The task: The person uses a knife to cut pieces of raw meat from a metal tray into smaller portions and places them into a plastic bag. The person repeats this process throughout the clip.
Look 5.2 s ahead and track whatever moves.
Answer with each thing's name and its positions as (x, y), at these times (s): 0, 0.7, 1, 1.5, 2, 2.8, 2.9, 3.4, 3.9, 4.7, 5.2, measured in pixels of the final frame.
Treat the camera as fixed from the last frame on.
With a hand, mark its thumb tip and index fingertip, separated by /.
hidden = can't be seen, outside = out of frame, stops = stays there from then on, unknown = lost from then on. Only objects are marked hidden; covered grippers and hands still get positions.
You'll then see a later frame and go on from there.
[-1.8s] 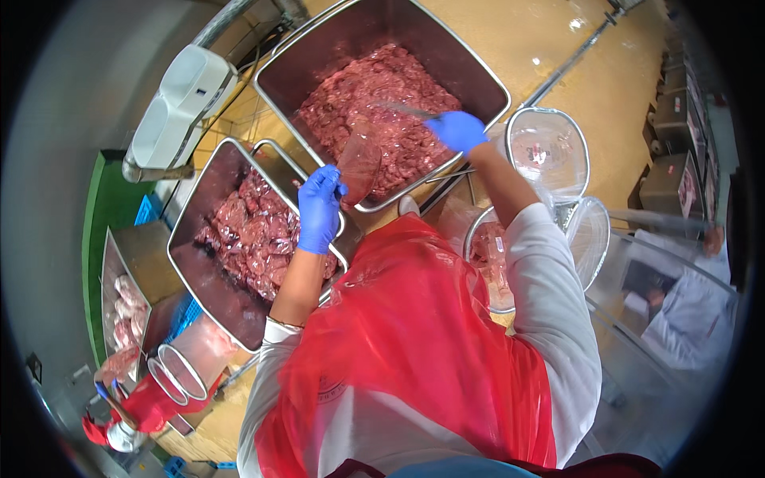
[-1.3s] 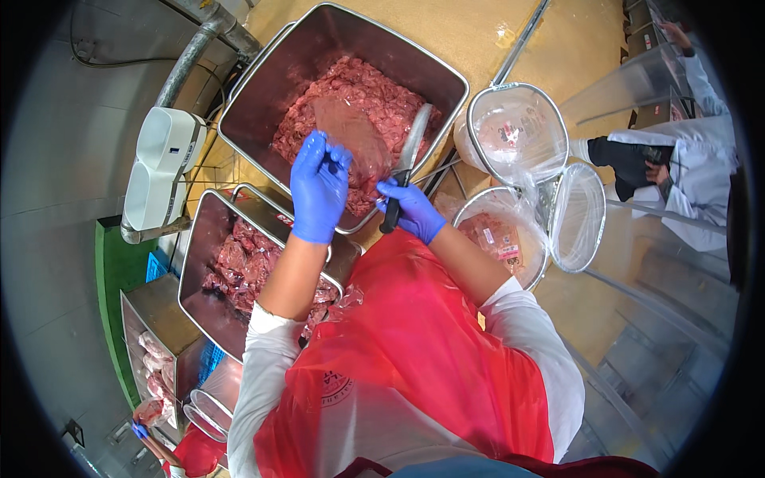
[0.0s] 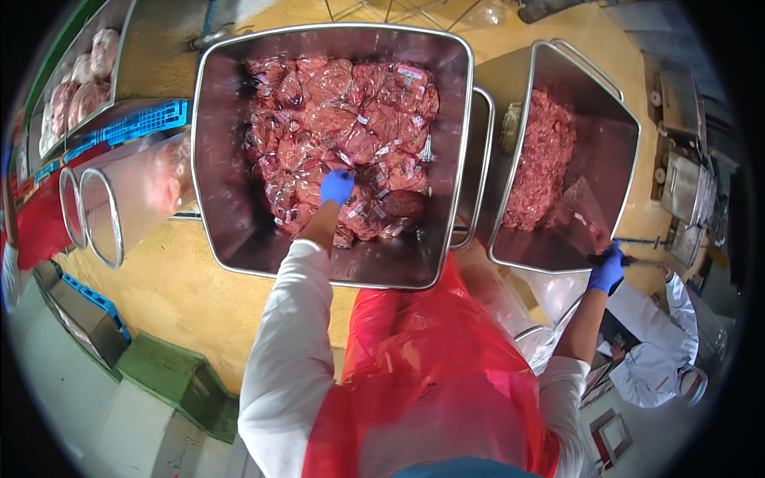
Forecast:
black-handled knife: (628, 261) (573, 419) (489, 403) (561, 281) (591, 310) (592, 277) (570, 290) (615, 309) (662, 324) (639, 304) (517, 397)
clear plastic meat bag: (578, 219) (578, 344) (525, 358) (525, 358) (525, 358) (525, 358) (525, 358) (525, 358) (525, 358) (525, 358) hidden
clear plastic meat bag: hidden (286, 77) (307, 82) (494, 146) (561, 163) (560, 230) (563, 239) (567, 211) (609, 231) (577, 217) (502, 335)
left hand: (350, 173)/(345, 174) (311, 75)/(303, 81) (325, 58)/(321, 52) (594, 185)/(584, 178) (643, 235)/(638, 223) (627, 279)/(614, 279) (633, 284)/(621, 289) (616, 214)/(603, 218) (630, 243)/(631, 236) (626, 243)/(628, 234) (533, 353)/(539, 354)
right hand: (618, 244)/(612, 246) (573, 399)/(569, 403) (499, 391)/(490, 394) (547, 309)/(541, 306) (580, 326)/(581, 325) (579, 292)/(564, 286) (557, 299)/(550, 291) (609, 294)/(607, 300) (658, 304)/(656, 309) (628, 296)/(627, 300) (514, 402)/(506, 410)

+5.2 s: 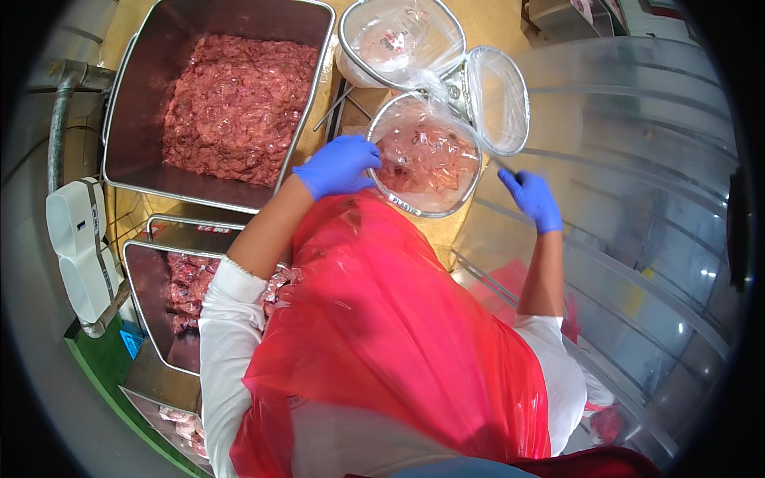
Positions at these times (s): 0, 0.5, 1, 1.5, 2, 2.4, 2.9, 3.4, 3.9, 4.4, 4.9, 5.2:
black-handled knife: (501, 167) (483, 174) (470, 179) (431, 146) (465, 108) (463, 140) (472, 116) (505, 2) (140, 3) outside (96, 29) (110, 7)
clear plastic meat bag: (421, 155) (421, 155) (421, 155) (421, 155) (421, 155) (421, 155) (423, 160) (442, 104) (179, 81) (135, 122) (125, 137) (145, 125)
left hand: (377, 175)/(388, 159) (266, 238)/(262, 234) (243, 285)/(245, 280) (234, 291)/(234, 288) (276, 212)/(274, 206) (283, 220)/(280, 214) (279, 232)/(275, 228) (307, 186)/(295, 170) (152, 121)/(137, 108) (95, 129)/(102, 107) (85, 142)/(92, 121) (105, 139)/(107, 125)
right hand: (502, 179)/(518, 188) (429, 149)/(446, 154) (471, 203)/(488, 208) (426, 170)/(433, 161) (464, 147)/(466, 144) (449, 163)/(453, 159) (459, 141)/(463, 145) (476, 51)/(485, 52) (148, 42)/(166, 27) (135, 57)/(148, 45) (120, 91)/(134, 62) (131, 54)/(140, 38)

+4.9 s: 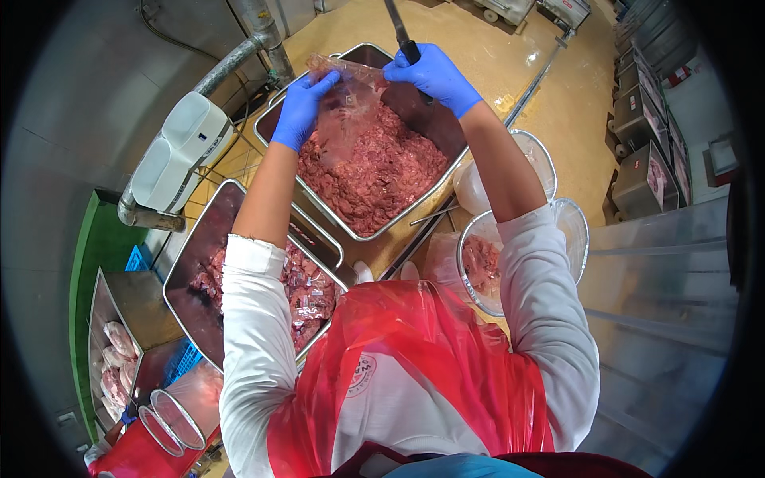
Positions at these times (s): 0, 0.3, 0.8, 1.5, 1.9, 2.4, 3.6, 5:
black-handled knife: (403, 33) (401, 28) (516, 140) (509, 286) hidden hidden (232, 254) (374, 174)
clear plastic meat bag: (349, 102) (359, 109) (375, 98) (488, 258) stops
clear plastic meat bag: hidden hidden hidden hidden hidden (294, 321) (262, 284) (328, 167)
left hand: (336, 76)/(342, 72) (345, 89)/(346, 84) (375, 88)/(373, 82) (451, 266)/(454, 255) (328, 305)/(326, 302) (276, 322)/(273, 327) (228, 292)/(228, 287) (332, 160)/(327, 163)
right hand: (388, 75)/(407, 70) (394, 64)/(401, 61) (484, 149)/(484, 149) (514, 300)/(520, 303) (484, 272)/(491, 272) (498, 265)/(511, 275) (243, 287)/(241, 273) (385, 185)/(401, 185)

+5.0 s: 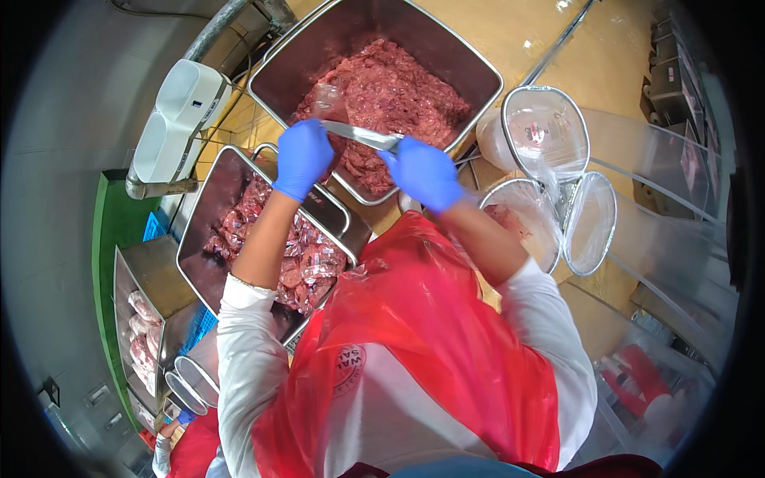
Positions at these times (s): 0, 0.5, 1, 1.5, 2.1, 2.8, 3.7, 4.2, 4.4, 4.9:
black-handled knife: (373, 140) (362, 86) (440, 138) (465, 20) (459, 6) (563, 276) hidden hidden hidden (217, 201)
clear plastic meat bag: (326, 125) (330, 119) (397, 111) (405, 73) (391, 39) (498, 239) stops
clear plastic meat bag: hidden hidden hidden hidden hidden hidden (225, 241) (219, 245) (210, 253) (218, 261)
left hand: (321, 128)/(317, 131) (307, 114)/(308, 117) (382, 91)/(387, 89) (350, 69)/(359, 75) (279, 236)/(282, 231) (301, 251)/(306, 246) (232, 235)/(227, 245) (215, 247)/(215, 249) (210, 260)/(209, 260) (205, 278)/(206, 275)
right hand: (385, 155)/(406, 152) (382, 91)/(390, 94) (421, 150)/(428, 151) (427, 36)/(444, 37) (422, 6)/(426, 9) (554, 281)/(558, 295) (553, 249)/(566, 263) (540, 246)/(551, 269) (503, 204)/(510, 222) (235, 234)/(236, 222)

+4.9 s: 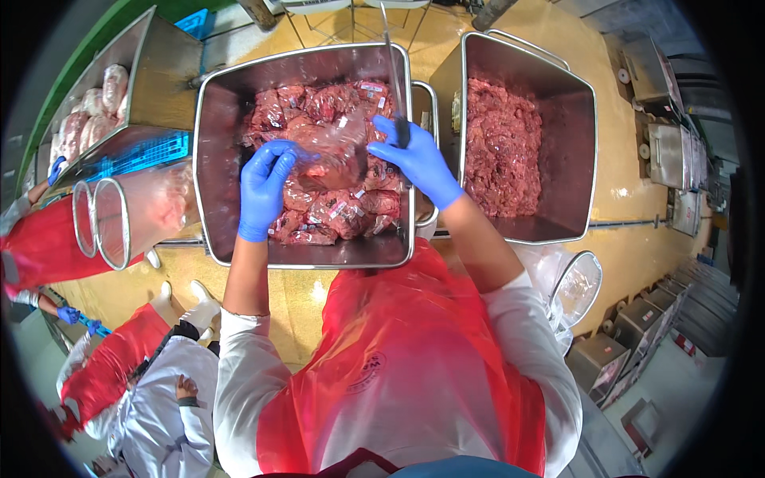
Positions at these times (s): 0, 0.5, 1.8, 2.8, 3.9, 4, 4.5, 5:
black-handled knife: (398, 102) (545, 136) (575, 202) (678, 228) (626, 186) (618, 193) (609, 354) (564, 428)
clear plastic meat bag: (330, 157) (472, 219) (522, 204) (625, 213) (560, 152) (558, 159) (571, 310) (529, 393)
left hand: (291, 156)/(296, 154) (445, 225)/(442, 208) (506, 190)/(500, 189) (603, 160)/(596, 169) (326, 220)/(328, 222) (326, 214)/(328, 217) (347, 145)/(342, 141) (335, 226)/(332, 222)
right hand: (380, 152)/(388, 141) (502, 150)/(515, 164) (568, 209)/(561, 216) (656, 221)/(657, 226) (606, 178)/(606, 174) (599, 189)/(597, 186) (591, 343)/(586, 353) (547, 415)/(544, 416)

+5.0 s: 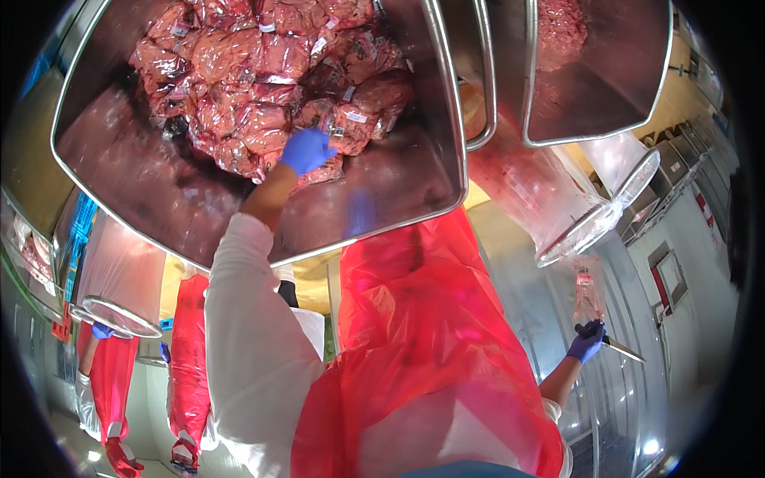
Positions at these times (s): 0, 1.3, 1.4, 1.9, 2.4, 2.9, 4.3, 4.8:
black-handled knife: (612, 342) (660, 223) (645, 221) (700, 240) hidden (669, 231) (725, 192) hidden
clear plastic meat bag: (336, 127) (470, 398) (482, 395) (555, 390) (711, 321) (697, 260) (692, 182) hidden
left hand: (333, 143)/(326, 137) (397, 350)/(417, 344) (419, 353)/(437, 347) (473, 367)/(483, 353) (699, 276)/(706, 259) (713, 221)/(711, 206) (665, 93)/(656, 89) (503, 146)/(495, 139)
right hand: (601, 323)/(598, 323) (545, 255)/(575, 246) (545, 253)/(569, 247) (605, 292)/(626, 273) unknown

